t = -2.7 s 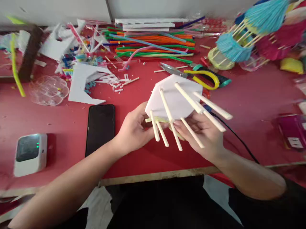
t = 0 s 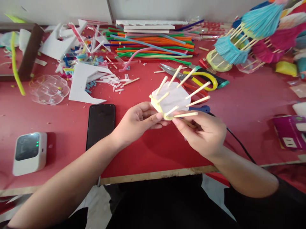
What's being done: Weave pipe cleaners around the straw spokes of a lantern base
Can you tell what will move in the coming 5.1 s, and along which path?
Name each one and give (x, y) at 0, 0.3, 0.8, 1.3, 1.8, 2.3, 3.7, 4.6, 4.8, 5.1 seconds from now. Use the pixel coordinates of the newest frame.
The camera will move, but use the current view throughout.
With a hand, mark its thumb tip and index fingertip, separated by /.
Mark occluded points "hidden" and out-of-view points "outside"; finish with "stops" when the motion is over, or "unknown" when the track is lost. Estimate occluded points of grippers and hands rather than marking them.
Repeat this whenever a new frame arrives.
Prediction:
white lantern base with straw spokes: (171, 99) (173, 98) (175, 97) (174, 98) (169, 100) (166, 97) (162, 84) (149, 78) (151, 79) (156, 80)
pale yellow pipe cleaner: (167, 118) (166, 118) (167, 118) (167, 117) (170, 117) (172, 114) (162, 125) (175, 124) (174, 127) (175, 131)
blue hot glue gun: (196, 110) (196, 110) (196, 110) (196, 110) (196, 110) (196, 110) (196, 110) (234, 110) (204, 122) (194, 125)
left hand: (171, 117)/(166, 113) (174, 123)/(168, 115) (171, 118)/(166, 112) (170, 118)/(168, 113) (168, 117)/(167, 113) (164, 114)/(164, 110) (160, 107)/(158, 107) (153, 101)/(150, 101) (154, 100)/(151, 100) (157, 103)/(156, 100)
right hand: (177, 120)/(173, 119) (176, 120)/(171, 120) (178, 119)/(171, 121) (175, 119)/(171, 122) (177, 119)/(176, 122) (182, 116)/(184, 116) (173, 137)/(160, 135) (201, 119)/(196, 112) (191, 126)/(191, 117) (188, 129)/(186, 121)

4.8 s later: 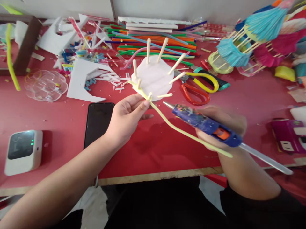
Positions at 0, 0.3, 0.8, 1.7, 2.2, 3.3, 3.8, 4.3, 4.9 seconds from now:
white lantern base with straw spokes: (153, 78) (159, 80) (160, 82) (159, 83) (157, 82) (151, 82) (141, 78) (136, 67) (151, 80)
pale yellow pipe cleaner: (175, 128) (176, 133) (177, 134) (179, 135) (177, 133) (174, 126) (159, 116) (156, 117) (161, 124)
blue hot glue gun: (206, 124) (196, 127) (195, 127) (198, 126) (199, 124) (201, 119) (182, 110) stops
left hand: (156, 100)/(152, 100) (159, 103)/(158, 100) (159, 104)/(160, 102) (158, 106)/(159, 101) (157, 103)/(157, 99) (153, 100)/(152, 101) (146, 95)/(142, 98) (141, 91)/(137, 91) (152, 100)/(147, 101)
right hand: (191, 127)/(192, 118) (189, 130)/(188, 122) (189, 131)/(188, 122) (192, 127)/(193, 125) (195, 126)/(197, 124) (195, 123)/(197, 122) (200, 114)/(187, 106) (172, 136)/(166, 130) (175, 121)/(174, 113)

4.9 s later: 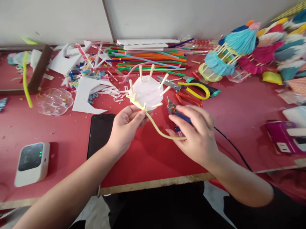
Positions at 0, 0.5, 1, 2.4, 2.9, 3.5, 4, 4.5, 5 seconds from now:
white lantern base with straw spokes: (146, 94) (131, 88) (132, 89) (150, 97) (152, 98) (154, 98) stops
pale yellow pipe cleaner: (159, 132) (158, 120) (160, 120) (158, 112) (157, 112) (160, 113) stops
blue hot glue gun: (178, 116) (178, 116) (196, 119) (232, 130) stops
left hand: (149, 111)/(144, 111) (137, 104)/(131, 107) (136, 105)/(131, 108) (151, 113)/(145, 113) (151, 114)/(148, 112) (154, 115)/(149, 114) (157, 119)/(152, 114) (156, 118)/(152, 113) (155, 116)/(152, 112)
right hand: (171, 128)/(170, 120) (200, 116)/(189, 108) (220, 124)/(209, 118) (163, 112)/(168, 115) (163, 111)/(167, 103) (165, 114)/(165, 103) (166, 114)/(167, 105) stops

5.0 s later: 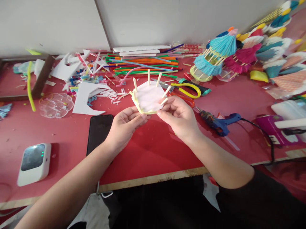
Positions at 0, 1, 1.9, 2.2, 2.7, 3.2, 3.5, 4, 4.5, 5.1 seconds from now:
white lantern base with straw spokes: (149, 97) (148, 98) (146, 98) (140, 95) (136, 91) (137, 92) (139, 95) (140, 98) stops
left hand: (149, 114)/(146, 111) (148, 114)/(144, 112) (145, 114)/(143, 112) (141, 111)/(138, 109) (138, 109)/(134, 105) (139, 111)/(137, 106) (139, 113)/(136, 108) (141, 112)/(139, 110) (142, 112)/(140, 111) (144, 115)/(142, 113)
right hand: (157, 113)/(160, 105) (155, 112)/(163, 103) (152, 114)/(159, 121) (150, 119)/(155, 113) (157, 120)/(162, 123) (166, 108)/(161, 113) (162, 114)/(156, 113) (157, 117)/(148, 115) (151, 120)/(148, 116) (153, 120)/(142, 113)

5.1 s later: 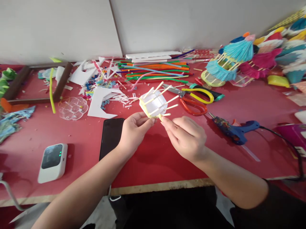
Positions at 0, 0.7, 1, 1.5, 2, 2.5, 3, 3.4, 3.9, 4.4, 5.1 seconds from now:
pale yellow pipe cleaner: (160, 116) (153, 115) (156, 116) (160, 117) (158, 117) (156, 118) (158, 118) stops
left hand: (157, 119)/(154, 117) (154, 116)/(151, 116) (156, 117)/(152, 115) (158, 118)/(154, 117) (158, 119)/(153, 118) (159, 119)/(154, 118) (156, 116)/(153, 115) (153, 114)/(150, 113) (153, 113)/(150, 112) (159, 117)/(155, 118) (156, 115)/(151, 116)
right hand: (167, 125)/(157, 117) (165, 124)/(153, 120) (165, 124)/(156, 122) (165, 124)/(160, 120) (163, 125)/(158, 120) (162, 125)/(156, 123) (166, 121)/(162, 123) (168, 117)/(167, 115) (167, 115)/(164, 113) (164, 118)/(162, 115) (164, 118)/(167, 121)

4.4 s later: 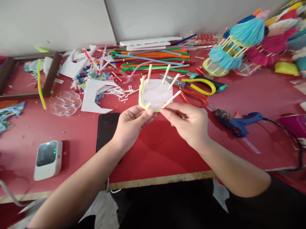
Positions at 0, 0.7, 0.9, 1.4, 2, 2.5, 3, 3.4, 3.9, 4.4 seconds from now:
white lantern base with straw spokes: (156, 94) (153, 94) (154, 95) (156, 94) (157, 95) (157, 95) (154, 96) (148, 92) (145, 91) (149, 91)
pale yellow pipe cleaner: (156, 111) (155, 110) (156, 111) (157, 111) (157, 110) (158, 110) (159, 109) (150, 116) (166, 123) (165, 127)
left hand: (156, 111)/(152, 112) (152, 109)/(148, 111) (153, 110)/(149, 112) (155, 111)/(150, 111) (153, 108)/(154, 110) (153, 108)/(154, 111) (156, 111)/(156, 109) (150, 107)/(149, 109) (149, 105)/(144, 110) (151, 107)/(149, 108)
right hand: (162, 112)/(159, 108) (161, 112)/(165, 115) (163, 112)/(162, 112) (164, 113)/(160, 109) (166, 111)/(162, 108) (167, 110)/(162, 108) (170, 107)/(167, 104) (157, 125)/(153, 126) (199, 109)/(190, 108) (235, 122)/(231, 116)

